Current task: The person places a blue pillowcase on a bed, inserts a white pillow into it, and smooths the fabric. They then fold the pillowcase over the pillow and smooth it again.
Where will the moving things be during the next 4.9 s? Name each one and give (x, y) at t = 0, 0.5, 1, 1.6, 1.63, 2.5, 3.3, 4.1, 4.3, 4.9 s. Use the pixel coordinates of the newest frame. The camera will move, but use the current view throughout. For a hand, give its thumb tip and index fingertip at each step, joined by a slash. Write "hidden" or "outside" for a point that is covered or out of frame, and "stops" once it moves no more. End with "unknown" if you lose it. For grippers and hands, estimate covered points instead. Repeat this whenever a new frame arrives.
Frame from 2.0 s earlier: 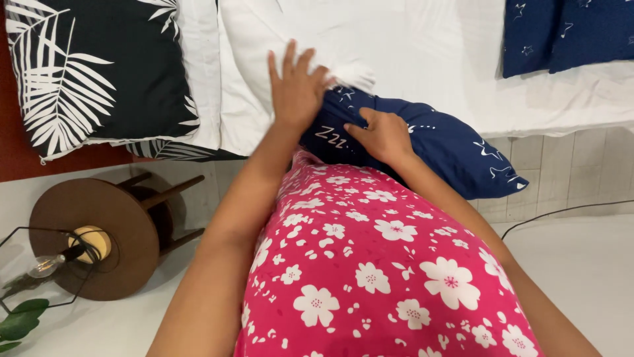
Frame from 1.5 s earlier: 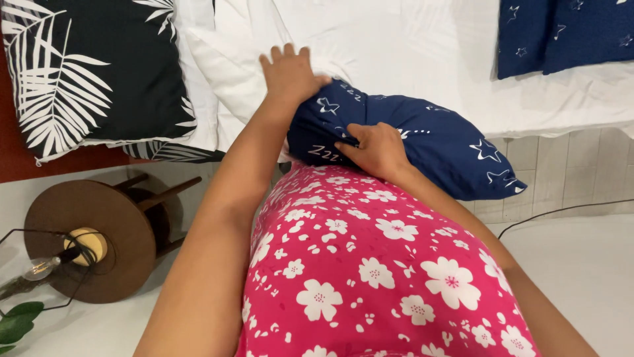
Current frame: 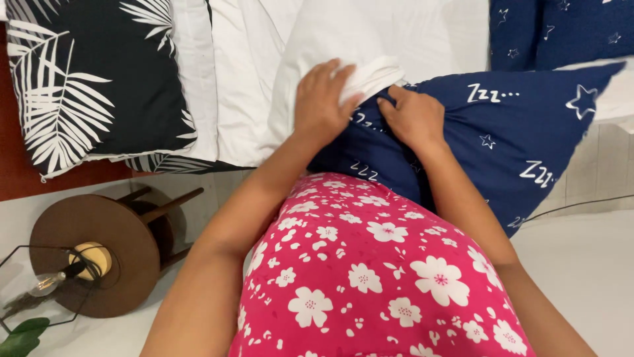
navy pillow with stars and Zzz print: (456, 139) (443, 136) (433, 122) (424, 116) (422, 118) (404, 134) (396, 88) (386, 59) stops
white pillowcase: (332, 55) (310, 62) (285, 72) (326, 62) (323, 64) (319, 58) (261, 93) (306, 95) (314, 102) (328, 103)
left hand: (347, 87)/(343, 63) (342, 58)/(343, 32) (309, 28)/(296, 25) (312, 44)/(329, 44) (309, 47)/(325, 47) (317, 65)/(305, 43) (199, 75)/(217, 71) (293, 86)/(307, 85) (311, 93)/(308, 95) (323, 97)/(321, 92)
right hand: (380, 100)/(393, 106) (364, 111)/(379, 116) (359, 121)/(375, 127) (348, 114)/(377, 80) (349, 115)/(375, 88) (370, 122)/(378, 107) (433, 64)/(446, 44) (314, 85)/(320, 97) (330, 81)/(325, 90) (349, 84)/(335, 89)

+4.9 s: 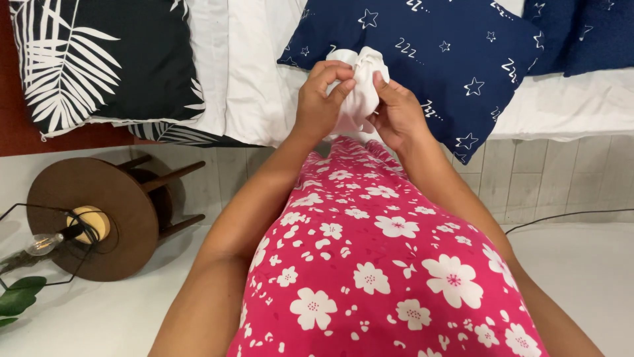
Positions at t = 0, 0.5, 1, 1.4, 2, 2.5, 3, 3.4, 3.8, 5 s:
white pillowcase: (357, 89) (363, 80) (356, 77) (348, 87) (350, 88) (330, 87) (342, 64) (345, 71) stops
left hand: (352, 82)/(350, 77) (342, 80)/(338, 76) (361, 68)/(357, 58) (359, 73)/(355, 73) (360, 70)/(357, 63) (313, 12)/(309, 3) (363, 92)/(355, 83) (336, 59)/(345, 57) (325, 51)/(334, 47) (325, 58)/(335, 59)
right hand: (381, 71)/(365, 75) (403, 57)/(390, 51) (387, 68)/(384, 55) (374, 74)/(369, 80) (377, 71)/(374, 70) (379, 100)/(381, 104) (381, 57)/(384, 68) (347, 98)/(348, 94) (356, 93)/(353, 83) (356, 95)/(347, 95)

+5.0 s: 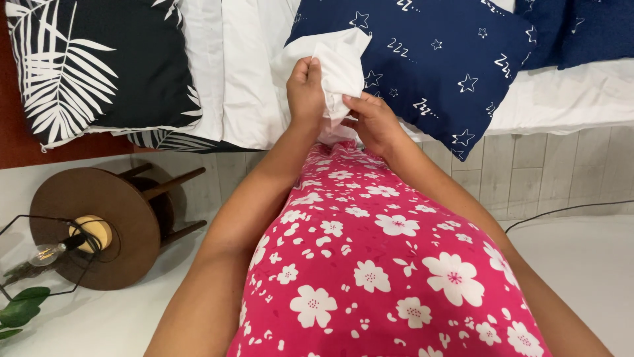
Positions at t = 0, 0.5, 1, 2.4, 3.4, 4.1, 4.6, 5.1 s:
white pillowcase: (332, 71) (333, 73) (331, 74) (329, 75) (317, 98) (346, 78) (361, 94) (371, 95)
left hand: (314, 59)/(324, 60) (321, 65)/(331, 67) (317, 64)/(323, 67) (342, 98)/(334, 93) (332, 76)/(346, 58) (263, 56)/(264, 46) (331, 46)/(332, 44) (367, 95)/(354, 52)
right hand: (346, 95)/(338, 95) (352, 84)/(337, 87) (358, 87)/(340, 83) (358, 39)/(364, 39) (346, 71)/(353, 62) (430, 60)/(435, 59) (379, 71)/(370, 62) (389, 78)/(383, 69)

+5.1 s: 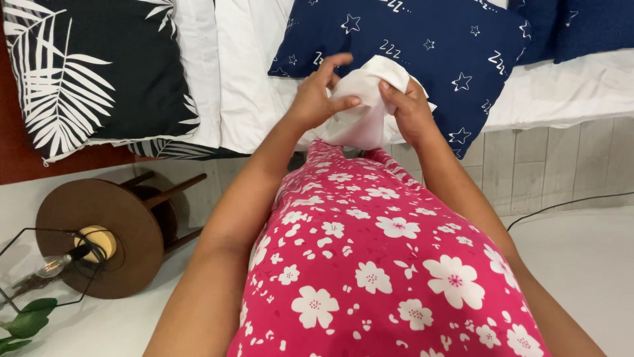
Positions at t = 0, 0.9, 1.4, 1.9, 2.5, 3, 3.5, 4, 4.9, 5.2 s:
white pillowcase: (367, 99) (374, 88) (364, 98) (375, 94) (364, 94) (358, 99) (383, 79) (368, 89) (310, 65) (342, 90)
left hand: (361, 100)/(347, 58) (365, 105)/(351, 84) (337, 42)/(333, 36) (360, 82)/(356, 80) (333, 52)/(342, 63) (352, 64)/(358, 56) (368, 93)/(363, 99) (375, 68)/(379, 50) (185, 13)/(176, 9) (330, 81)/(328, 72)
right hand: (383, 82)/(377, 72) (409, 74)/(392, 62) (395, 80)/(377, 76) (398, 82)/(380, 75) (410, 79)/(394, 69) (372, 84)/(374, 71) (421, 40)/(434, 16) (380, 64)/(384, 50) (416, 92)/(415, 80) (390, 90)/(381, 82)

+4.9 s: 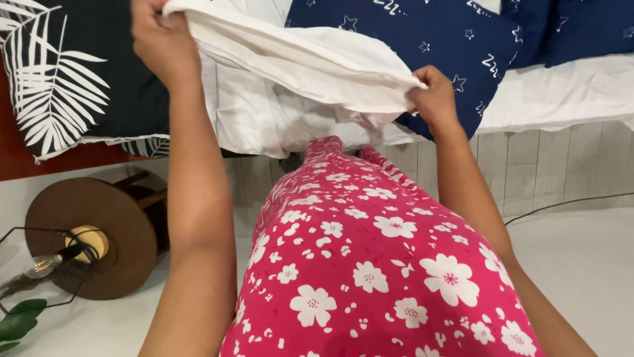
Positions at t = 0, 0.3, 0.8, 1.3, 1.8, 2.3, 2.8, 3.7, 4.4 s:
white pillowcase: (307, 67) (339, 93) (335, 95) (340, 98) (340, 96) (337, 98) (331, 99) (366, 91) (359, 91)
left hand: (181, 14)/(173, 10) (327, 83)/(325, 74) (360, 104)/(360, 91) (354, 95)/(357, 95) (352, 94)/(356, 90) (360, 92)/(362, 92) (365, 94)/(367, 98) (280, 89)/(278, 88) (230, 71)/(230, 73)
right hand: (412, 94)/(410, 83) (386, 93)/(377, 84) (367, 90)/(361, 80) (363, 88)/(367, 94) (360, 89)/(362, 106) (366, 86)/(371, 98) (377, 86)/(383, 97) (483, 51)/(474, 67) (491, 60)/(482, 76)

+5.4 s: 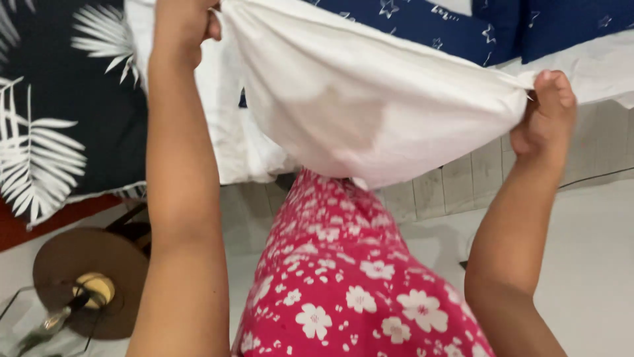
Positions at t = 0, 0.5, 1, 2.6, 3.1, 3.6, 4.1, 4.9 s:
white pillowcase: (362, 99) (356, 70) (352, 74) (384, 98) (424, 127) (414, 67) outside (371, 50)
left hand: outside (369, 35)/(364, 10) (359, 34)/(356, 7) (332, 89)/(329, 78) (303, 98)/(306, 100) unknown
right hand: (540, 77)/(535, 90) (449, 53)/(453, 57) (447, 54)/(445, 64) (392, 87)/(399, 95) (540, 127)/(547, 120) unknown

